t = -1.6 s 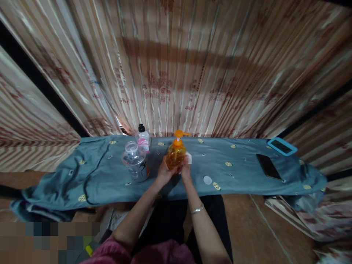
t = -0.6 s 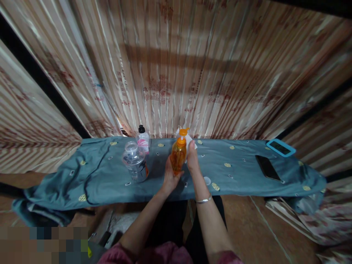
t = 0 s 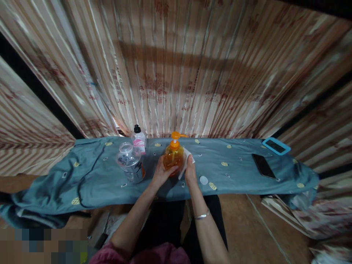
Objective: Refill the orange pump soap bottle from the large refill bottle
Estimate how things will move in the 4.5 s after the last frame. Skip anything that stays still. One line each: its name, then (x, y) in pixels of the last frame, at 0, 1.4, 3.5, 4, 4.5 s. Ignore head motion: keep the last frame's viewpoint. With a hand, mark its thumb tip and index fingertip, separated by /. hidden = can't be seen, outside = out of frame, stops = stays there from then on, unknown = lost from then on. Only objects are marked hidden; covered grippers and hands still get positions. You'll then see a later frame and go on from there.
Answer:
white paper tissue: (185, 161) (186, 162) hidden (184, 169) hidden
left hand: (178, 166)/(170, 155) (180, 171)/(172, 156) (182, 171)/(172, 156) (181, 174)/(168, 155) (177, 176)/(165, 156)
right hand: (191, 151)/(181, 151) (185, 153)/(175, 154) (185, 159)/(176, 159) (180, 167)/(175, 161) unknown

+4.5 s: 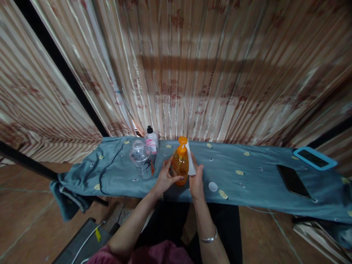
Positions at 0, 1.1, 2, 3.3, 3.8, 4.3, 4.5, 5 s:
orange pump soap bottle: (180, 164) (178, 161) (174, 163) (175, 160) (176, 161) (176, 159) (180, 157) (181, 159)
white paper tissue: hidden (182, 157) (184, 162) (199, 159) (203, 153) (204, 156) stops
left hand: (183, 177)/(173, 156) (183, 174)/(174, 160) (181, 176)/(173, 163) (179, 172)/(172, 160) (179, 172)/(172, 159) (179, 171)/(172, 159) (183, 168)/(176, 156) (179, 175)/(169, 157)

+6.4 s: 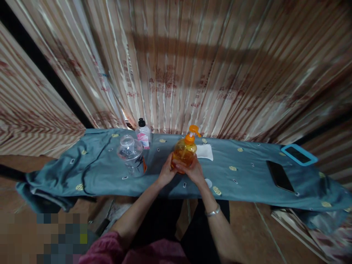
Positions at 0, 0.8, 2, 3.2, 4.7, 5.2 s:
orange pump soap bottle: (184, 153) (226, 149) (214, 139) stops
white paper tissue: (204, 152) (198, 152) (176, 164) (178, 179) stops
small bottle with pink label: (144, 136) (144, 136) (144, 136) (144, 136) (148, 134) (176, 163)
black bottle cap: (141, 122) (141, 122) (141, 122) (141, 122) (148, 123) (181, 149)
left hand: (180, 166)/(176, 152) (188, 163)/(194, 158) (165, 181)/(169, 173) (146, 166)/(131, 156) (149, 170)/(136, 158) (143, 185)/(132, 172)
right hand: (177, 164)/(186, 154) (219, 156)/(226, 152) (217, 150)/(220, 144) (188, 194)/(193, 183) (144, 133)/(149, 128) (172, 162)/(179, 154)

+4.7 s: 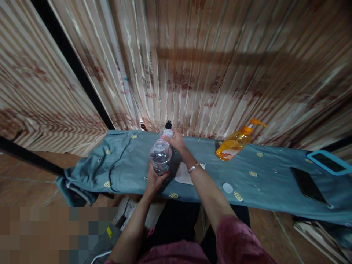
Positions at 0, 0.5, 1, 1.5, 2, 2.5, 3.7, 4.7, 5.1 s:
small bottle with pink label: (167, 136) (197, 165) stops
black bottle cap: (168, 125) (204, 151) (200, 153) (203, 153) stops
left hand: (169, 170)/(156, 158) (164, 185)/(153, 172) (199, 174)/(190, 155) (203, 173)/(195, 159) stops
right hand: (164, 134)/(168, 129) (193, 163)/(200, 156) (194, 167)/(199, 154) (194, 153)/(195, 152) (197, 156)/(202, 151) (199, 155)/(200, 150) (198, 156)/(203, 146) (198, 156)/(202, 151) (197, 155)/(200, 148)

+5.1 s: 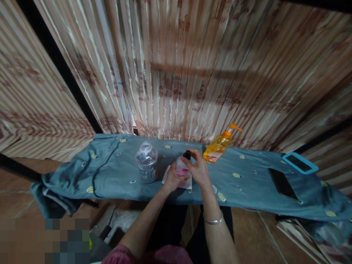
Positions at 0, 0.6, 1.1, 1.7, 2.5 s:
large clear refill bottle: (147, 163) (147, 163) (147, 163) (147, 163) (148, 176)
black bottle cap: (188, 155) (208, 176) (206, 178) stops
left hand: (189, 176)/(181, 165) (189, 176)/(181, 166) (189, 177)/(178, 160) (165, 196)/(160, 184) (159, 192)/(152, 180)
right hand: (181, 157)/(185, 151) (203, 176)/(205, 172) (204, 181)/(207, 174) (198, 208)/(194, 204) (168, 229)/(164, 222)

